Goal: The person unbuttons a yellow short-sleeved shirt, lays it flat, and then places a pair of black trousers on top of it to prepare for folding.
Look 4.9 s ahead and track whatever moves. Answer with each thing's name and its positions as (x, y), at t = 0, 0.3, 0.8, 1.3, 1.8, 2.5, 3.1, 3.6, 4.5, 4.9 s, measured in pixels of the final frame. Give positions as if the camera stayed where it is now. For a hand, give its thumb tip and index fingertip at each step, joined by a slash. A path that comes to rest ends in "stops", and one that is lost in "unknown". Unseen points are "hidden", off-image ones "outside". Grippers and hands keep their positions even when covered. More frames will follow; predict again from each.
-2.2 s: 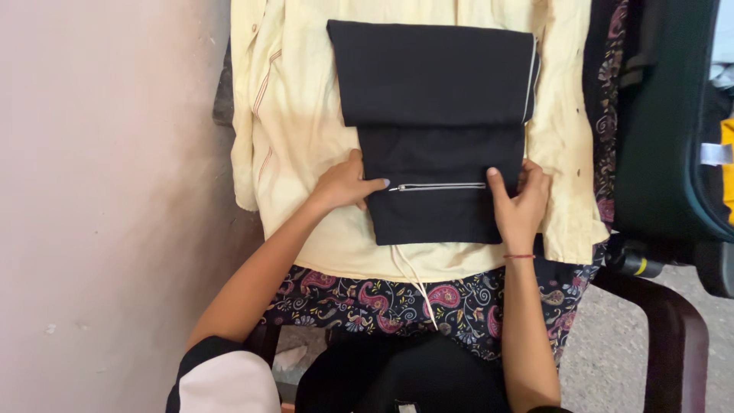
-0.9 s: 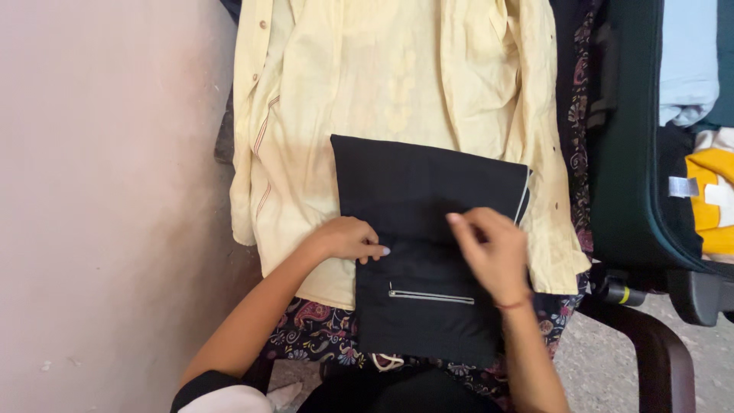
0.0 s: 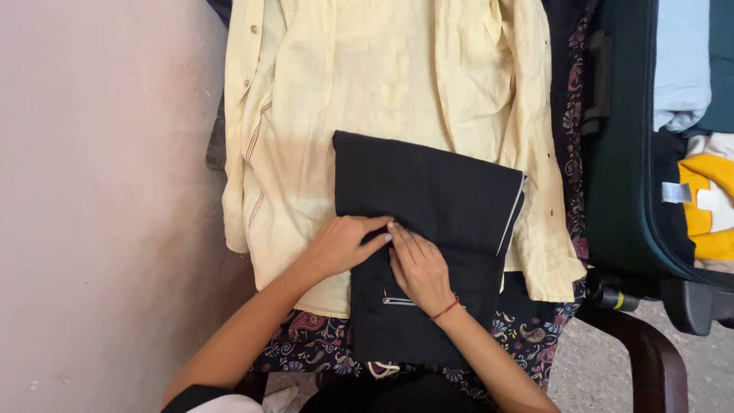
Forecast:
black trousers with white piping: (428, 244) (429, 240) (437, 212) (434, 211) (447, 211) (435, 222) (441, 218) (447, 184) (445, 189) (444, 209)
left hand: (387, 239)/(391, 217) (393, 218)/(405, 199) (384, 207)/(384, 195) (377, 213)/(356, 168) (376, 220)/(390, 178) (378, 237)/(389, 200) (383, 239)/(397, 200) (383, 238)/(398, 196) (368, 174)/(324, 134) (359, 186)/(339, 125)
right hand: (394, 250)/(392, 227) (400, 242)/(403, 226) (457, 138)/(475, 96) (504, 159)/(538, 142) (515, 146)/(544, 129) (473, 186)/(473, 171) (441, 119)/(454, 103) (465, 111)/(476, 78) (507, 224)/(539, 203) (513, 215)/(518, 196)

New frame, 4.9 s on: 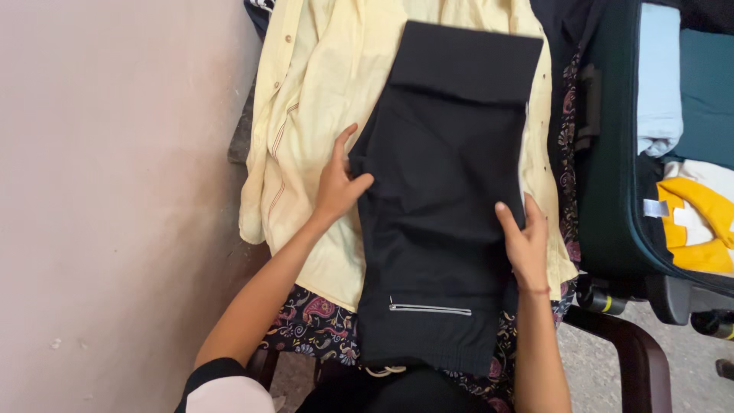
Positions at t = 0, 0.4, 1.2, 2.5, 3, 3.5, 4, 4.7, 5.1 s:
black trousers with white piping: (442, 201) (450, 213) (443, 236) (442, 242) (441, 238) (447, 207) (451, 210) (445, 233) (437, 257)
left hand: (367, 178)/(354, 125) (359, 149)/(345, 131) (362, 266)/(345, 252) (426, 312)/(445, 266) (423, 291)/(439, 256) (425, 281)/(442, 250) (408, 208)/(395, 169) (384, 237)/(399, 191) (373, 297)/(389, 238)
right hand: (500, 206)/(504, 192) (516, 251)/(508, 242) (498, 304)/(511, 264) (426, 217)/(431, 206) (429, 207)/(443, 187) (484, 136)/(511, 101) (507, 198)/(525, 191) (503, 245)/(520, 255) (498, 303)/(516, 300)

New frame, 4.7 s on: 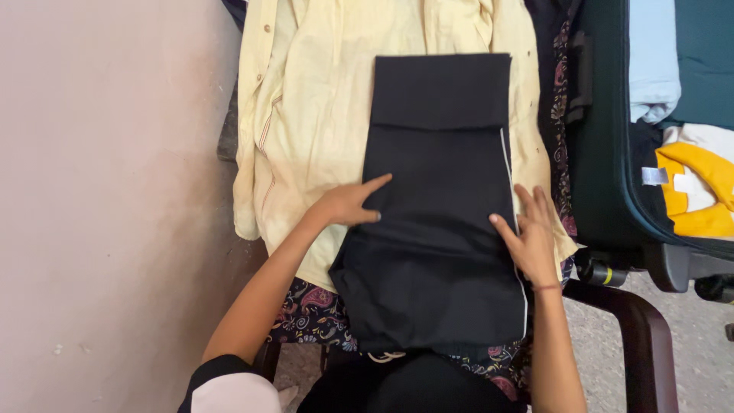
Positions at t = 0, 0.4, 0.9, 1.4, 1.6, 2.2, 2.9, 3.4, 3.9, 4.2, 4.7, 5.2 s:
black trousers with white piping: (436, 212) (429, 236) (429, 238) (433, 236) (431, 236) (432, 235) (430, 241) (431, 236) (429, 197) stops
left hand: (376, 219)/(389, 173) (367, 278)/(381, 220) (418, 276)/(433, 215) (417, 277)/(431, 218) (418, 276)/(431, 217) (418, 273)/(431, 217) (416, 263)/(424, 217) (416, 265)/(425, 219) (414, 260)/(424, 216) (412, 257)/(422, 215) (401, 207)/(413, 134) (401, 215)/(416, 133)
right hand: (493, 220)/(512, 230) (490, 277)/(508, 274) (503, 212)/(509, 195) (536, 188)/(538, 180) (496, 159)/(506, 142) (501, 149)/(510, 130) (426, 218)/(426, 190) (415, 149)/(427, 113) (428, 125)/(433, 99) (433, 136)/(437, 114) (431, 135)/(436, 115) (423, 127)/(428, 98)

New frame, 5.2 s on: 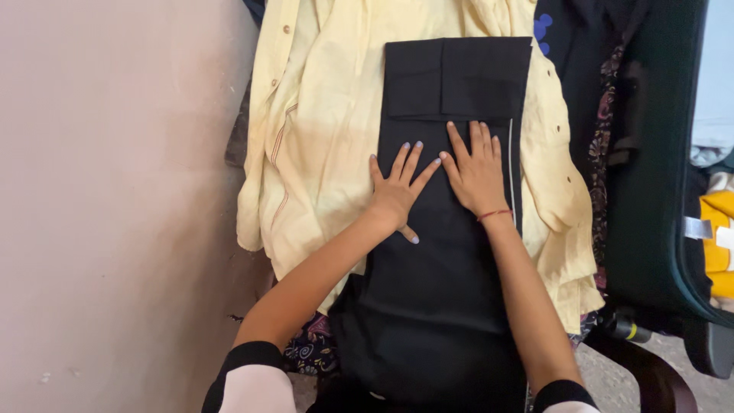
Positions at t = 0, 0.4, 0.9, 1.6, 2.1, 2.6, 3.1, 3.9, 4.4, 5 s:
black trousers with white piping: (442, 227) (445, 213) (445, 179) (447, 195) (448, 203) (455, 206) (462, 216) (485, 188) (501, 179) (512, 173)
left hand: (412, 245)/(436, 159) (413, 242)/(436, 156) (417, 245)/(437, 156) (424, 234)/(434, 151) (406, 204)/(370, 187) (390, 225)/(373, 229) (388, 119)/(408, 124) (419, 232)/(404, 215) (451, 218)/(448, 219) (451, 163)/(496, 192)
right hand: (444, 155)/(453, 124) (431, 102)/(449, 79) (441, 97)/(446, 66) (463, 251)/(476, 212) (501, 334)/(529, 315) (505, 341)/(521, 314) (526, 303)/(529, 272) (583, 170)/(587, 156) (542, 288)/(567, 262) (478, 303)/(488, 281)

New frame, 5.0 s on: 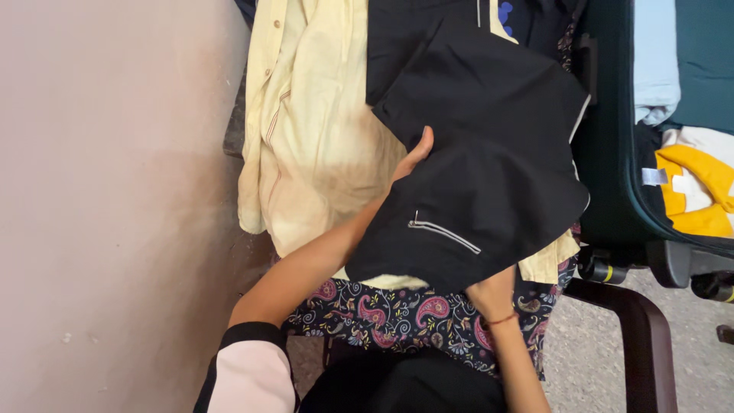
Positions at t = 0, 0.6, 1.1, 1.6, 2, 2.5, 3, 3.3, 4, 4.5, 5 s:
black trousers with white piping: (482, 138) (515, 178) (503, 175) (498, 179) (503, 177) (570, 287) (527, 59) (503, 51) (499, 86) (512, 168) (497, 172)
left hand: (427, 131)/(468, 153) (461, 203)/(455, 230) (382, 124)/(390, 94) (402, 128)/(392, 85) (412, 90)/(415, 61) (444, 241)/(443, 218) (411, 124)/(403, 116) (396, 132)/(401, 145) (417, 232)/(420, 211) (457, 292)/(459, 294) (417, 324)/(415, 317)
right hand: (464, 263)/(471, 243) (514, 266)/(529, 248) (499, 275)/(514, 259) (503, 269)/(521, 254) (516, 265)/(534, 251) (604, 156)/(619, 149) outside (504, 60)/(541, 24) (503, 216)/(530, 197) (564, 297)/(578, 268) (538, 321)/(573, 318)

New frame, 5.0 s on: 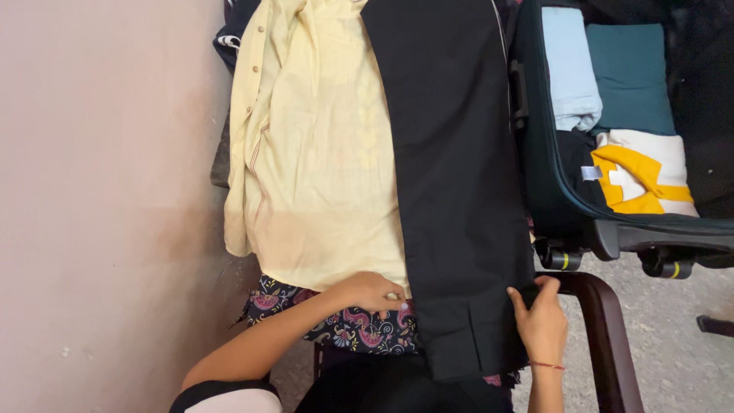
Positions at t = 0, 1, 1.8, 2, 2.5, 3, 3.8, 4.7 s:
black trousers with white piping: (454, 161) (448, 147) (438, 121) (438, 120) (431, 105) (403, 90) (407, 113) (408, 146)
left hand: (402, 307)/(401, 304) (399, 256)/(396, 251) (375, 190)/(367, 173) (436, 118)/(428, 102) (485, 20)/(476, 24) (248, 14)/(244, 23) (346, 196)/(331, 165) (350, 206)/(331, 177)
right hand: (511, 289)/(541, 282) (390, 305)/(388, 271) (473, 113)/(475, 90) (470, 109)/(473, 91) (467, 106)/(471, 91) (467, 99)/(472, 89) (471, 103)/(472, 92) (452, 175)/(459, 154)

